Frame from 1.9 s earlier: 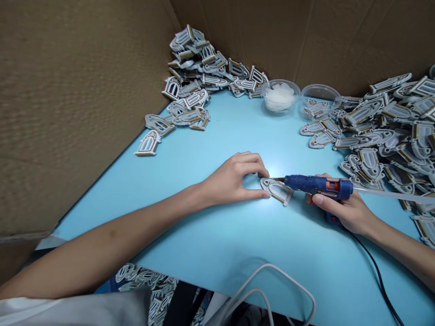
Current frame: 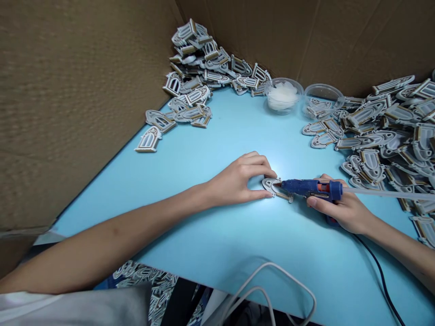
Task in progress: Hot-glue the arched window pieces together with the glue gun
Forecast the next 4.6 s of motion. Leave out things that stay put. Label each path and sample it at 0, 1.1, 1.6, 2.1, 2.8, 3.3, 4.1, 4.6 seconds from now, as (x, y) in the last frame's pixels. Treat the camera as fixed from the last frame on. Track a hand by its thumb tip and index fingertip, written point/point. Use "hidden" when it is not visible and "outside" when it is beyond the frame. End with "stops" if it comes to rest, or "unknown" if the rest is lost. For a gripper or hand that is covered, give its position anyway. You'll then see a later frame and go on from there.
blue hot glue gun: (316, 189) (317, 190) (349, 170) (325, 184) (314, 187) stops
left hand: (276, 195)/(277, 182) (276, 196)/(277, 181) (278, 203)/(281, 179) (270, 187)/(275, 173) (271, 188)/(276, 177) stops
right hand: (304, 196)/(320, 209) (304, 197)/(313, 207) (341, 170)/(326, 187) (308, 191)/(314, 205) (301, 193)/(318, 208) (299, 195)/(319, 209) (299, 193)/(315, 208) (299, 193)/(315, 208)

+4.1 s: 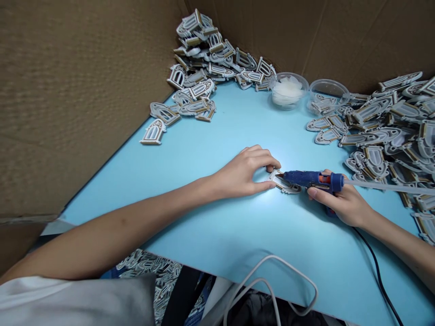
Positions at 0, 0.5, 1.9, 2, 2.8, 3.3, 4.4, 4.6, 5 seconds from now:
blue hot glue gun: (317, 182) (317, 182) (318, 182) (319, 182) (318, 183) (318, 182) (341, 172) stops
white arched window piece: (285, 183) (285, 183) (286, 184) (286, 184) (285, 184) (285, 183) (285, 182) (285, 183) (286, 174)
left hand: (278, 182)/(279, 172) (278, 183)/(279, 172) (278, 184)/(281, 172) (278, 184)/(280, 172) (279, 184)/(281, 172) (278, 185)/(280, 172) (277, 184)/(284, 168) (276, 183)/(289, 172) (279, 204)/(275, 195)
right hand: (304, 187)/(318, 202) (304, 187)/(318, 202) (306, 188)/(319, 201) (308, 188)/(318, 202) (305, 191)/(321, 203) (305, 189)/(318, 203) (330, 177)/(326, 193) stops

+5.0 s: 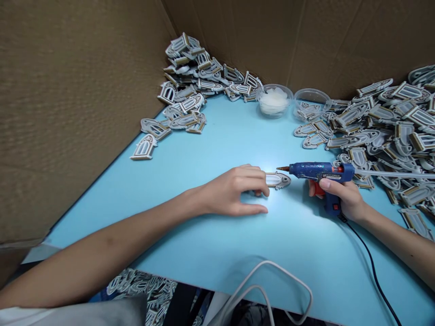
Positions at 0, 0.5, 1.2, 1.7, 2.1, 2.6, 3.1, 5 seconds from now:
blue hot glue gun: (324, 175) (321, 177) (317, 180) (315, 181) (318, 179) (320, 178) (327, 174) (333, 171)
left hand: (269, 211)/(266, 202) (261, 241)/(267, 209) (267, 221)/(267, 207) (265, 225)/(267, 209) (265, 223)/(267, 210) (265, 224)/(267, 210) (265, 223)/(267, 210) (266, 189)/(271, 172)
right hand: (313, 180)/(312, 197) (312, 183)/(308, 198) (305, 188)/(304, 200) (303, 191)/(305, 201) (305, 187)/(305, 199) (308, 185)/(306, 197) (315, 177)/(311, 192) (320, 177)/(313, 186)

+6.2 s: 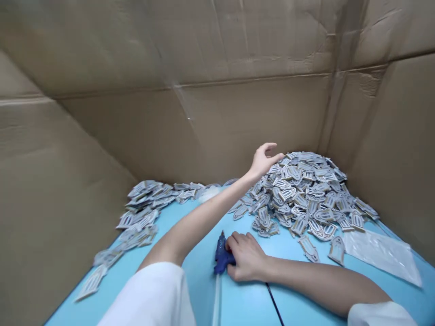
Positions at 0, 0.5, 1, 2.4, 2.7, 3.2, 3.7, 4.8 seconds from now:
blue hot glue gun: (223, 255) (226, 258) (225, 255) (231, 244) stops
white arched window piece: hidden hidden hidden hidden (170, 249) (179, 261) stops
left hand: (283, 157)/(277, 148) (179, 218)/(169, 225) (187, 228)/(185, 239) (161, 238)/(170, 233) (175, 246)/(177, 248) (176, 270)/(181, 262) (181, 262)/(181, 261) (177, 257)/(184, 261)
right hand: (230, 269)/(228, 253) (233, 267)/(227, 257) (227, 271)/(226, 253) (233, 251)/(232, 247) (231, 248)/(231, 240) (212, 192)/(211, 190) (208, 185)/(207, 187) (185, 260)/(176, 263)

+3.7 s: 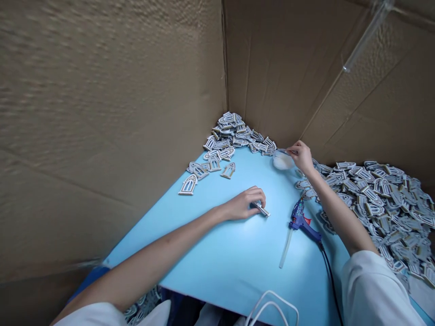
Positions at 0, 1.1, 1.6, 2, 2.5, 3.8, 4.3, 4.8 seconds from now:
white arched window piece: (261, 209) (269, 215) (266, 218) stops
small translucent window pane: (284, 151) hidden (268, 217) (267, 219) stops
small bunch of arched window pieces: (304, 188) (304, 188) (304, 188) (304, 188) (304, 188) (307, 179) (333, 180) hidden
left hand: (263, 211)/(263, 210) (273, 210)/(268, 212) (261, 220)/(271, 200) (261, 219)/(272, 201) (262, 218)/(273, 199) (310, 186)/(309, 177) (331, 183)/(340, 173) (411, 201)/(424, 186)
right hand: (288, 151)/(284, 152) (272, 213)/(267, 213) (270, 214)/(267, 214) (269, 216)/(264, 219) (282, 205)/(275, 200) unknown

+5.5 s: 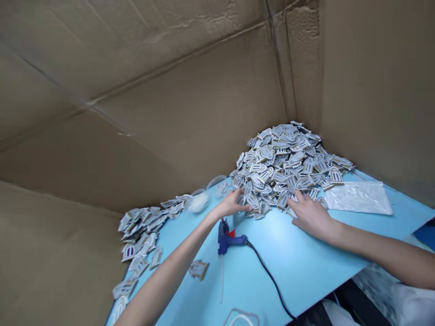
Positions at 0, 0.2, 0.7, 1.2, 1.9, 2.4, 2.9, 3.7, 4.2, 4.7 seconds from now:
handful of arched window pieces: (271, 205) (272, 204) (269, 201) (266, 196) (273, 114) (287, 125) stops
white arched window piece: (321, 208) (321, 208) (321, 208) (321, 208) (321, 208) (321, 208) (314, 219) hidden hidden hidden
left hand: (252, 210)/(244, 193) (257, 213)/(243, 188) (255, 210)/(253, 194) (246, 209)/(252, 203) (264, 123)/(253, 109) (239, 208)/(238, 196) (234, 224)/(239, 218) (232, 206)/(235, 201) (245, 188)/(247, 180) (251, 211)/(250, 212)
right hand: (297, 220)/(290, 208) (297, 216)/(289, 209) (295, 209)/(287, 211) (290, 202)/(286, 205) (288, 125)/(281, 112) (315, 210)/(314, 203) (321, 214)/(308, 216) (282, 236)/(274, 232) (255, 188)/(247, 182) (310, 149)/(307, 146)

